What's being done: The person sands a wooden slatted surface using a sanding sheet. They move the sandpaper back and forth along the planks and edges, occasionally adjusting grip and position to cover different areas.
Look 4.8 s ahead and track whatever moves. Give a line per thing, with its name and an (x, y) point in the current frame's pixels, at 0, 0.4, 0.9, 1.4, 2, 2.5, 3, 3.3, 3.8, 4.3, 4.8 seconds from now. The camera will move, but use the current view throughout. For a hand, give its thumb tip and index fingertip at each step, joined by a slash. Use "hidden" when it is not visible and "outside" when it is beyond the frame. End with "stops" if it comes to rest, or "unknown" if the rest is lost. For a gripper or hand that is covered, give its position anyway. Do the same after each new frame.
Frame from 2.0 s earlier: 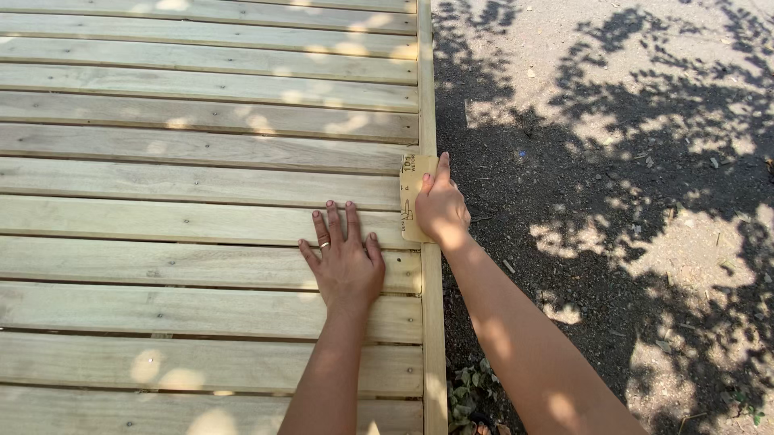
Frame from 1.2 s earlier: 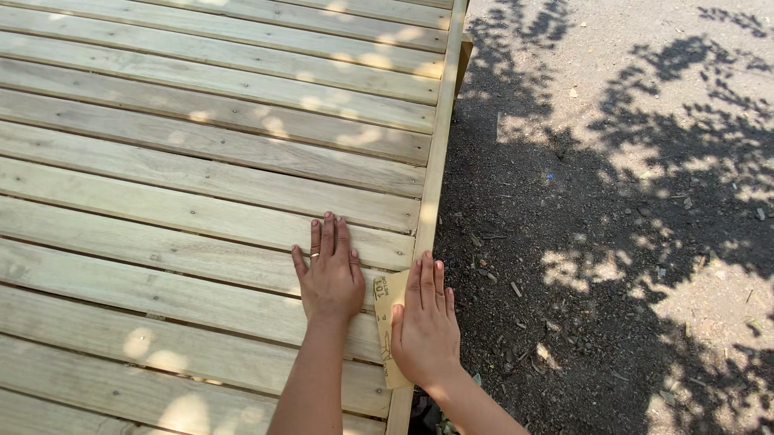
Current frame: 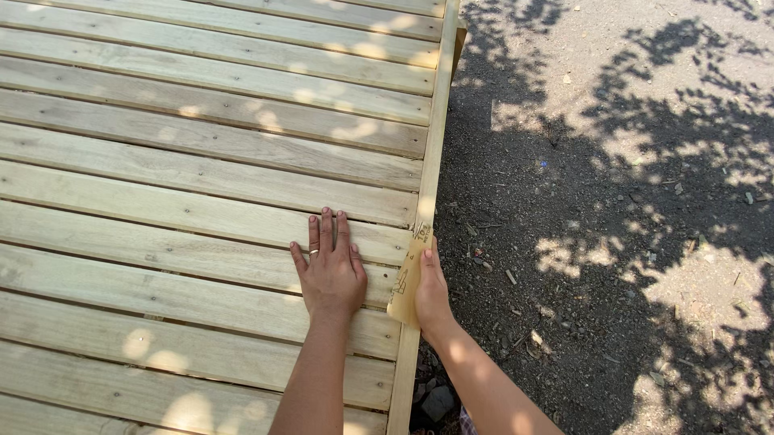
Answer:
tan sandpaper sheet: (411, 277) (401, 276) (399, 290) (409, 228) (415, 183) (426, 70) (402, 212) (405, 246) (428, 124) (423, 180) (423, 159)
left hand: (351, 244)/(340, 211) (344, 244)/(335, 209) (350, 238)/(341, 204) (353, 237)/(342, 205) (351, 247)/(339, 213) (343, 181)/(322, 153) (346, 178)/(326, 151) (352, 174)/(330, 146) stops
right hand: (428, 254)/(428, 239) (396, 269)/(433, 223) (405, 281)/(430, 235) (415, 223)/(444, 171) (423, 173)/(449, 121) (429, 56)/outside (408, 199)/(440, 162) (421, 221)/(442, 206) (440, 100)/(454, 95) (435, 150)/(450, 141) (435, 138)/(461, 123)

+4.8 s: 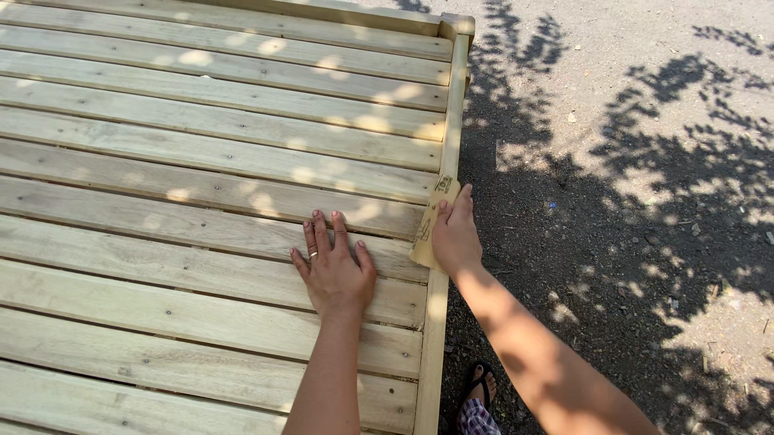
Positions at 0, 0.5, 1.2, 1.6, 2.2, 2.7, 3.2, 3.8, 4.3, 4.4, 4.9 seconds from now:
tan sandpaper sheet: (433, 222) (432, 212) (416, 368) (440, 133) (424, 269) (432, 132) (421, 199) (425, 186) (436, 190) (435, 233) (435, 237)
left hand: (358, 243)/(334, 211) (357, 247)/(333, 217) (358, 243)/(334, 212) (354, 250)/(331, 218) (354, 245)/(330, 213) (367, 191)/(342, 166) (365, 191)/(341, 165) (369, 188)/(344, 162) (378, 190)/(353, 164) stops
right hand: (445, 202)/(472, 184) (446, 186)/(471, 171) (425, 345)/(453, 306) (452, 115)/(473, 107) (441, 246)/(450, 229) (445, 105)/(461, 105) (433, 176)/(449, 168) (441, 165)/(457, 160) (452, 166)/(469, 168) (449, 201)/(464, 197) (451, 206)/(463, 198)

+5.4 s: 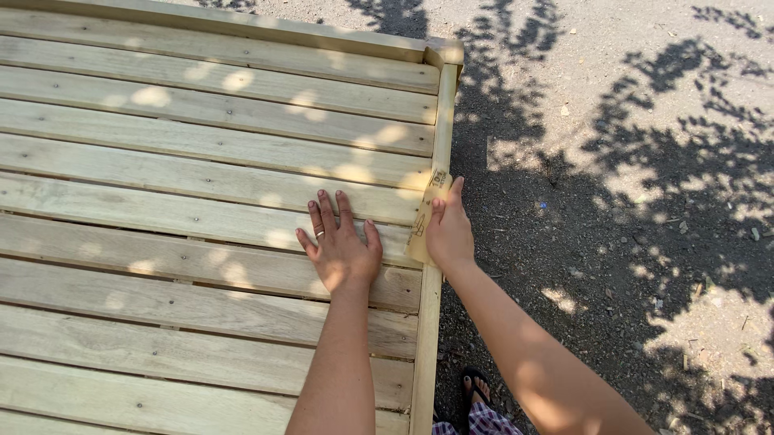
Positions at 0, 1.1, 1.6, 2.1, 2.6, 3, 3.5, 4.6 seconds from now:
tan sandpaper sheet: (428, 216) (432, 115) (419, 205) (426, 204) (429, 167) (431, 203) (431, 167) (409, 167)
left hand: (366, 224)/(337, 193) (391, 189)/(376, 158) (390, 182)/(374, 154) (394, 183)/(378, 152) (394, 182)/(378, 151) (394, 181)/(377, 151) (394, 180)/(377, 151) (368, 180)/(351, 150)
right hand: (438, 196)/(464, 174) (435, 101)/(442, 109) (425, 181)/(445, 163) (427, 175)/(439, 163) (429, 148)/(444, 145) (434, 176)/(436, 172) (437, 150)/(450, 149) (411, 146)/(420, 137)

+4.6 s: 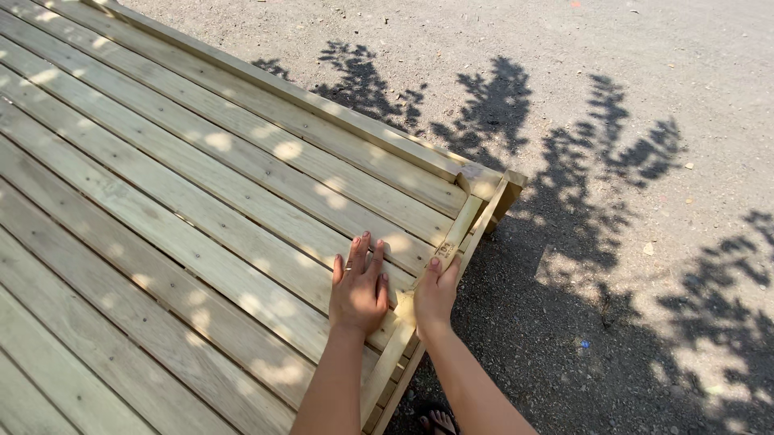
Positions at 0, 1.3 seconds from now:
tan sandpaper sheet: (429, 275) outside
left hand: (383, 275)/(379, 241) outside
right hand: (437, 258)/(454, 249) outside

